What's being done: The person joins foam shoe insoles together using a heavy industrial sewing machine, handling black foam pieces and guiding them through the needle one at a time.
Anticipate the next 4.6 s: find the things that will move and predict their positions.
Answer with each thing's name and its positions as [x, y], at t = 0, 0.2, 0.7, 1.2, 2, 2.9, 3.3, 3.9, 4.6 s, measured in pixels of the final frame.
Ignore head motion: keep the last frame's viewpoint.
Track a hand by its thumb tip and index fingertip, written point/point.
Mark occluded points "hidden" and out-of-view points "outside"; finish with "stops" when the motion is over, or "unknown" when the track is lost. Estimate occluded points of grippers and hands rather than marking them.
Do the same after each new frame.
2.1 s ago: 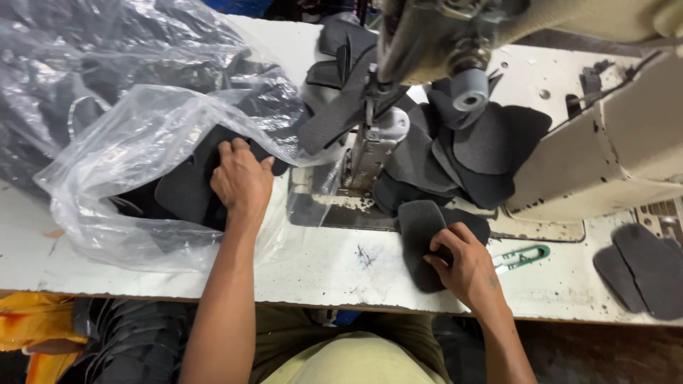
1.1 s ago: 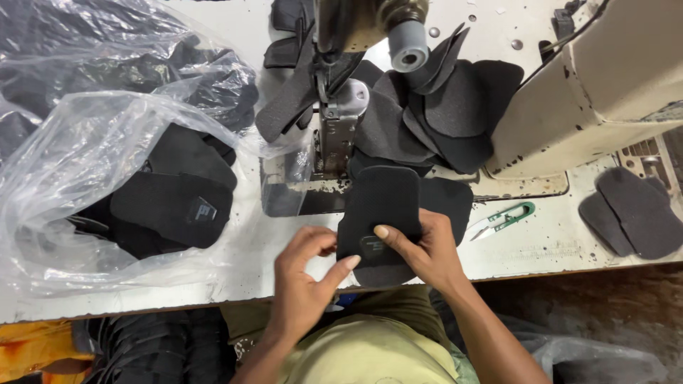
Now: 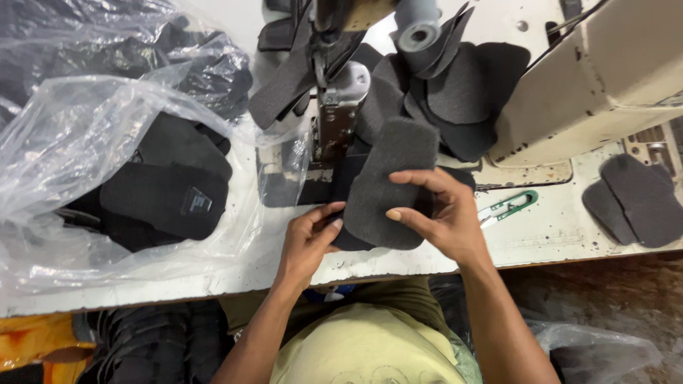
black fabric piece with logo: [346, 192] [346, 241] hidden hidden [373, 181] hidden hidden [335, 197] hidden
gray foam piece: [392, 183] [366, 184] [358, 199] [359, 199] [379, 220] [387, 243] [354, 239] [320, 236] [298, 129]
left hand: [339, 222]/[343, 205] [327, 207]/[342, 211] [317, 206]/[341, 216] [342, 227]/[343, 208] [353, 251]/[316, 199] [357, 277]/[380, 242] [337, 272]/[363, 235] [317, 272]/[334, 235] [322, 178]/[310, 108]
right hand: [388, 214]/[391, 182] [368, 220]/[368, 181] [358, 228]/[354, 196] [357, 226]/[354, 197] [389, 208]/[395, 192] [390, 217]/[418, 204] [344, 219]/[356, 189] [369, 228]/[360, 217] [340, 101]/[340, 85]

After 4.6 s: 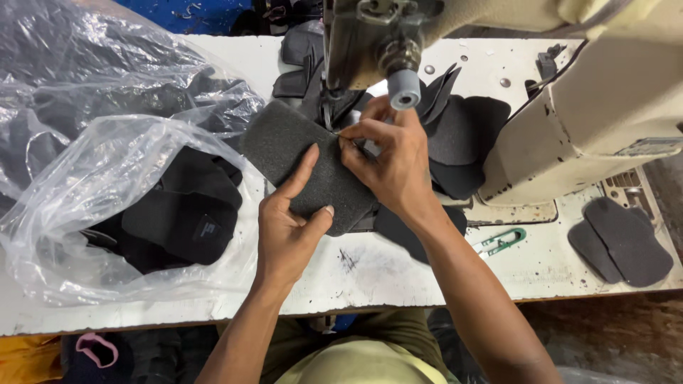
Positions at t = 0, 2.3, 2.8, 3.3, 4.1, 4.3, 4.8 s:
gray foam piece: [309, 165] [295, 115] [292, 95] [289, 93] [273, 106] [273, 114] [267, 129]
sewing machine reverse lever: hidden [654, 167] [664, 153] [667, 150] [678, 141] stops
left hand: [329, 209]/[321, 148] [275, 155]/[304, 111] [278, 141]/[304, 93] [279, 138]/[298, 88] [280, 152]/[283, 95] [283, 153]/[279, 99] [304, 161]/[293, 117]
right hand: [348, 142]/[348, 129] [651, 159]/[660, 155] [665, 152]/[648, 148] [666, 144]/[661, 131] [670, 160]/[656, 147] [674, 155]/[659, 147] [669, 154]/[663, 145]

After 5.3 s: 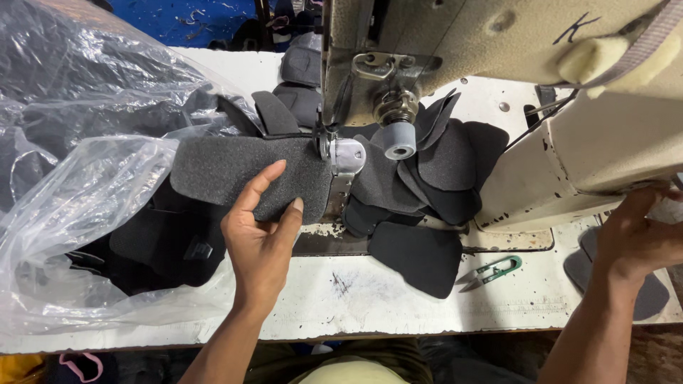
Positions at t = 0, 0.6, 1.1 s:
gray foam piece: [252, 177] [248, 146] [248, 164]
sewing machine reverse lever: [670, 185] [645, 195] [643, 196]
left hand: [297, 207]/[284, 164] [276, 192]/[277, 147] [288, 208]/[287, 162]
right hand: [662, 200]/[649, 190] [620, 210]/[655, 191] [605, 207]/[651, 191]

